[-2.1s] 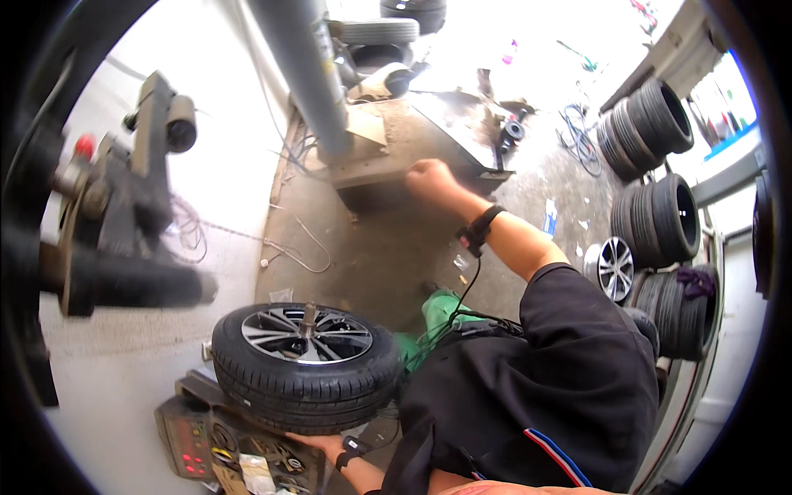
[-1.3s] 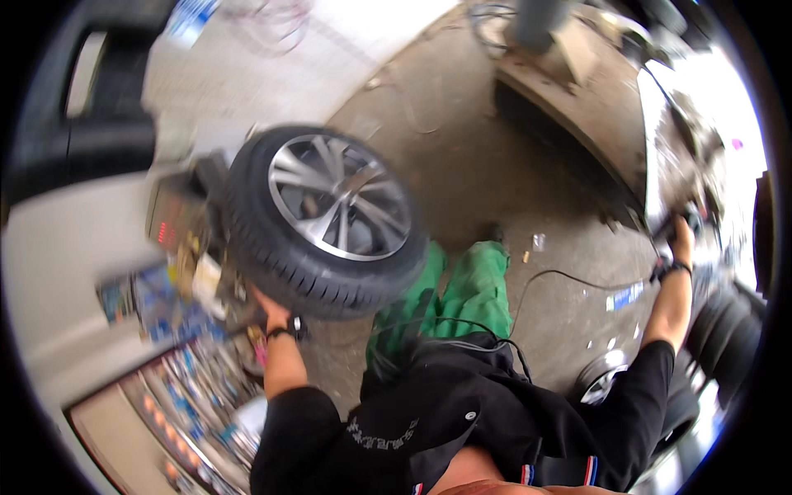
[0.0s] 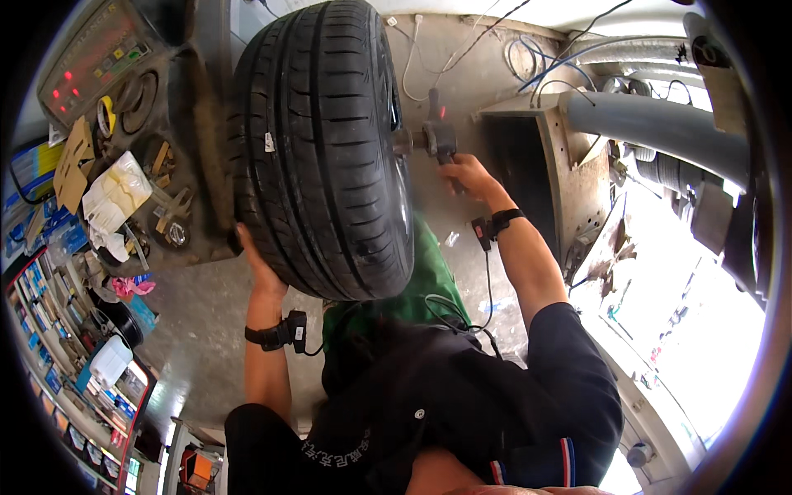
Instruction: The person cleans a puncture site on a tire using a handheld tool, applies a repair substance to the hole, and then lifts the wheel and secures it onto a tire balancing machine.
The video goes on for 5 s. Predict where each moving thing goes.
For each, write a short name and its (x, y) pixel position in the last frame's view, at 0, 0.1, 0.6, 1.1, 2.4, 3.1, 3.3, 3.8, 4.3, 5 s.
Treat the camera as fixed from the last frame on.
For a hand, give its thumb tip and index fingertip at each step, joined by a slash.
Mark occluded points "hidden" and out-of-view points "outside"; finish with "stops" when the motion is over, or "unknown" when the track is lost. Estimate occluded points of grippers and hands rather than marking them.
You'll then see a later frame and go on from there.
car wheel with black tire and alloy rim: (324, 151) (322, 152) (313, 161) (299, 174) (304, 167) (301, 173) (310, 168) (297, 173) (294, 173) (290, 178)
black quick-release wing nut with red levers: (439, 139) (431, 141) (423, 136) (423, 141) (420, 140) (421, 137) (419, 148) (424, 137) (420, 144) (424, 137)
left hand: (234, 225)/(263, 202) (232, 228)/(260, 206) (234, 258)/(245, 247) (244, 282)/(223, 264) (268, 276)/(234, 259) (242, 274)/(222, 261) (273, 280)/(233, 264) (262, 282)/(226, 265) (247, 288)/(223, 270) (241, 279)/(214, 261)
right hand: (439, 171)/(445, 174) (429, 173)/(435, 178) (434, 173)/(440, 161) (414, 73)/(417, 77) (438, 168)/(433, 191) (424, 86)/(422, 107) (433, 161)/(424, 168) (430, 158)/(437, 160) (438, 127)/(434, 151) (406, 85)/(418, 99)

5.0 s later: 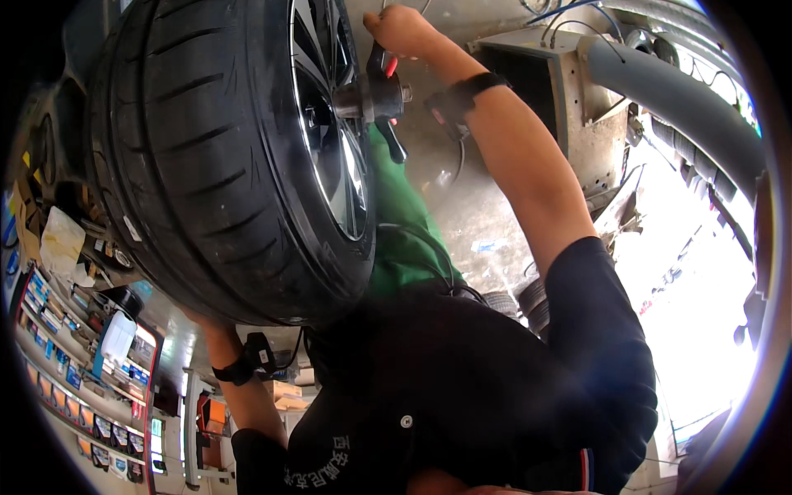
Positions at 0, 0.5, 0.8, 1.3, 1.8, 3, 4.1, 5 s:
car wheel with black tire and alloy rim: (233, 155) (242, 145) (247, 136) (252, 122) (250, 121) (246, 140) (232, 172) (254, 144)
black quick-release wing nut with red levers: (381, 98) (383, 94) (383, 95) (386, 92) (383, 93) (394, 84) hidden (395, 79)
left hand: (196, 284)/(170, 266) (223, 274)/(184, 266) (223, 273)/(218, 253) (181, 272)/(183, 245) (214, 300)/(211, 260) (206, 283)/(188, 243) (228, 278)/(200, 251) (253, 282)/(235, 259)
right hand: (363, 21)/(384, 35) (371, 135)/(376, 139) (377, 139)/(383, 150) (373, 130)/(379, 134) (375, 136)/(384, 133) (387, 137)/(400, 137) (384, 120)/(384, 124) (373, 113)/(375, 116)

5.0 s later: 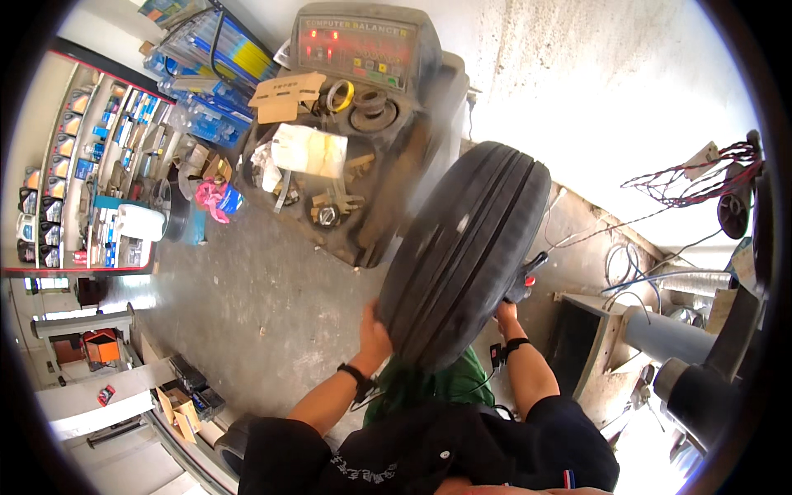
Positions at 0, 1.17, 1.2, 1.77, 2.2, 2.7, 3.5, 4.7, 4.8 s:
car wheel with black tire and alloy rim: (463, 255) (448, 242) (447, 240) (441, 245) (444, 242) (450, 241) (443, 244) stops
left hand: (383, 316)/(381, 296) (360, 254)/(369, 259) (359, 256)/(368, 260) (338, 264)/(348, 265) (345, 262)/(355, 261) (361, 261)/(372, 257) (359, 255)/(372, 253) (359, 260)/(367, 255) (360, 262)/(365, 256)
right hand: (493, 295)/(493, 299) (526, 249)/(529, 261) (524, 249)/(525, 262) (516, 300)/(519, 298) (525, 265)/(520, 279) (532, 254)/(530, 271) (501, 305)/(490, 317) (529, 271)/(527, 291) (530, 250)/(533, 265)

